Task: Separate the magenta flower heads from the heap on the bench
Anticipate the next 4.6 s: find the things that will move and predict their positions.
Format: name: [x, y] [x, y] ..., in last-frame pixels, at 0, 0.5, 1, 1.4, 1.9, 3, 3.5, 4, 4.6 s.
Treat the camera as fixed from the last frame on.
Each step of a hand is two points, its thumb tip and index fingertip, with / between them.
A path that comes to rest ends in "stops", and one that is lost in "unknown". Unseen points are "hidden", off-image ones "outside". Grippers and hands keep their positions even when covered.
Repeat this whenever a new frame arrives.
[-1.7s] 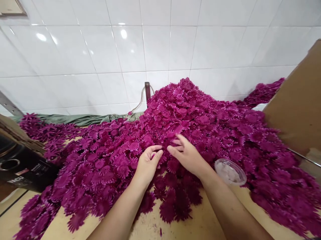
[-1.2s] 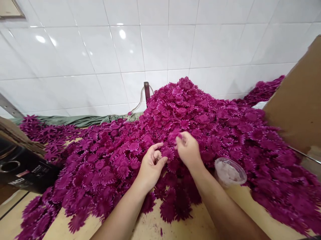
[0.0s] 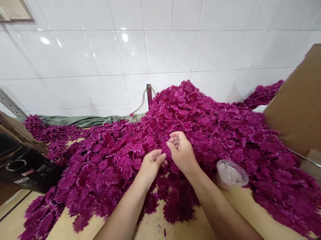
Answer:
magenta flower head: hidden hidden hidden hidden hidden [195, 136] [179, 146] [178, 146] [180, 144]
left hand: [169, 153]/[166, 154] [169, 153]/[161, 162] [170, 153]/[163, 163] [169, 154]/[163, 160] [172, 156]/[167, 155] [169, 153]/[163, 158] [169, 153]/[164, 157] [169, 153]/[163, 160] [166, 150]/[160, 161]
right hand: [169, 143]/[169, 137] [164, 156]/[166, 156] [170, 152]/[168, 154] [169, 153]/[168, 154] [175, 146]/[178, 138] [191, 134]/[194, 140] [177, 147]/[178, 148] [177, 141]/[183, 152] [176, 142]/[179, 146]

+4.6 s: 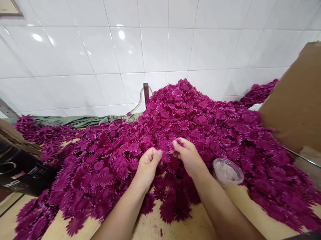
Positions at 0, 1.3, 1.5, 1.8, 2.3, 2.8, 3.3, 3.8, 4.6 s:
stack of magenta flower heads: [165, 155] [162, 154] [159, 153] [163, 155] [164, 152] [166, 155] [152, 139] hidden hidden
magenta flower head: [177, 143] [177, 142] [171, 145] [172, 151] hidden hidden hidden hidden hidden
left hand: [162, 150]/[157, 161] [167, 154]/[162, 155] [164, 155]/[163, 148] [167, 156]/[167, 156] [165, 155]/[163, 161] [170, 158]/[169, 162] [153, 140]/[151, 144] [176, 149]/[174, 145] [179, 150]/[177, 155]
right hand: [172, 141]/[175, 145] [177, 140]/[181, 142] [171, 150]/[175, 146] [167, 157]/[170, 145] [167, 155]/[169, 149] [168, 151]/[171, 150] [174, 166]/[173, 157] [182, 158]/[185, 164] [180, 154]/[174, 153]

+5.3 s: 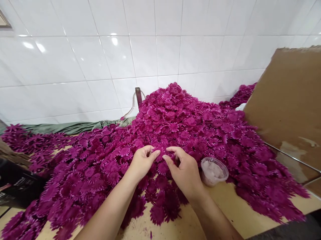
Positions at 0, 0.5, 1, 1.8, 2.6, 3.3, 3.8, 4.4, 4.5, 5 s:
magenta flower head: [161, 150] [166, 146] [169, 151] [164, 147] [166, 147] [102, 146] hidden hidden hidden hidden
stack of magenta flower heads: hidden hidden hidden hidden hidden hidden hidden [160, 150] [163, 155] [168, 164]
left hand: [163, 151]/[156, 157] [159, 145]/[154, 147] [172, 155]/[173, 151] [164, 142]/[165, 147] [164, 140]/[156, 151] [103, 149]/[107, 146] [79, 148]/[80, 135] [157, 155]/[160, 146] [160, 155]/[161, 153] [167, 161]/[160, 172]
right hand: [166, 156]/[165, 151] [174, 147]/[172, 151] [171, 150]/[171, 147] [168, 148]/[167, 143] [171, 149]/[172, 149] [168, 151]/[167, 148] [162, 156]/[162, 153] [155, 159]/[155, 160] [161, 158]/[159, 160] [169, 159]/[173, 169]

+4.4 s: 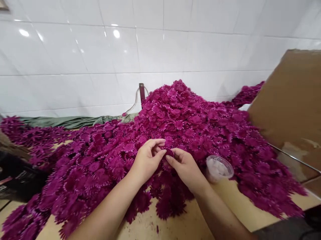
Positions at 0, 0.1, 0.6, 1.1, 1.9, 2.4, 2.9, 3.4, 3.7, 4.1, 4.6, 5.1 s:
stack of magenta flower heads: [167, 147] [170, 151] [176, 161] [179, 169] [169, 156] [165, 153] [165, 152] [154, 142] [149, 141] [151, 144] [155, 146] [154, 148]
left hand: [164, 152]/[166, 143] [166, 152]/[167, 150] [176, 158]/[167, 169] [180, 167]/[180, 172] [177, 160]/[175, 164] [168, 154]/[165, 160] [167, 153]/[164, 161] [157, 145]/[154, 150] [151, 144]/[149, 149] [154, 148]/[154, 148] [157, 149]/[155, 153] [156, 154]/[155, 147]
right hand: [163, 155]/[162, 156] [168, 155]/[166, 157] [178, 155]/[181, 166] [217, 166]/[215, 169] [173, 151]/[175, 161] [170, 154]/[165, 145] [168, 153]/[166, 155] [161, 132]/[162, 136] [165, 122]/[165, 125] [163, 133]/[166, 135] [163, 136]/[165, 139] [163, 146]/[160, 144]

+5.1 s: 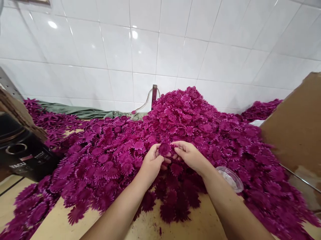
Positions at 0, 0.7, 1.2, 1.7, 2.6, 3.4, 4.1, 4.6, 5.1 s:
stack of magenta flower heads: [165, 149] [164, 149] [153, 143] [166, 149] [165, 148] [162, 153] [160, 153] [165, 152] [162, 154]
left hand: [167, 156]/[166, 149] [168, 151]/[165, 150] [162, 145]/[156, 147] [167, 149]/[164, 154] [162, 150]/[162, 157] [162, 149]/[160, 159] [165, 151]/[158, 159] [167, 152]/[163, 159] [166, 154]/[163, 161]
right hand: [173, 149]/[170, 146] [178, 150]/[176, 146] [194, 141]/[193, 138] [164, 154]/[165, 147] [173, 141]/[173, 143] [163, 156]/[163, 154] [161, 154]/[163, 155] [169, 144]/[171, 146] [188, 125]/[190, 129]

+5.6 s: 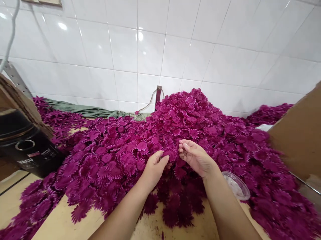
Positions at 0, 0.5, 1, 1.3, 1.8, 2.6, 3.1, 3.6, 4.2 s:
stack of magenta flower heads: [169, 155] [161, 154] [161, 155] [162, 155] [164, 156] [166, 155] [160, 154] [161, 155] hidden
left hand: [173, 156]/[171, 157] [163, 153]/[162, 155] [163, 154]/[162, 156] [164, 155]/[162, 156] [166, 159]/[168, 152] [165, 157]/[167, 161] [158, 152]/[162, 156] [163, 153]/[164, 153] [162, 151]/[161, 157]
right hand: [182, 145]/[181, 143] [180, 150]/[183, 148] [185, 147]/[189, 148] [182, 144]/[185, 143] [176, 147]/[181, 148] [166, 156]/[168, 155] [171, 156]/[170, 151] [169, 150]/[178, 160] [177, 150]/[181, 150]

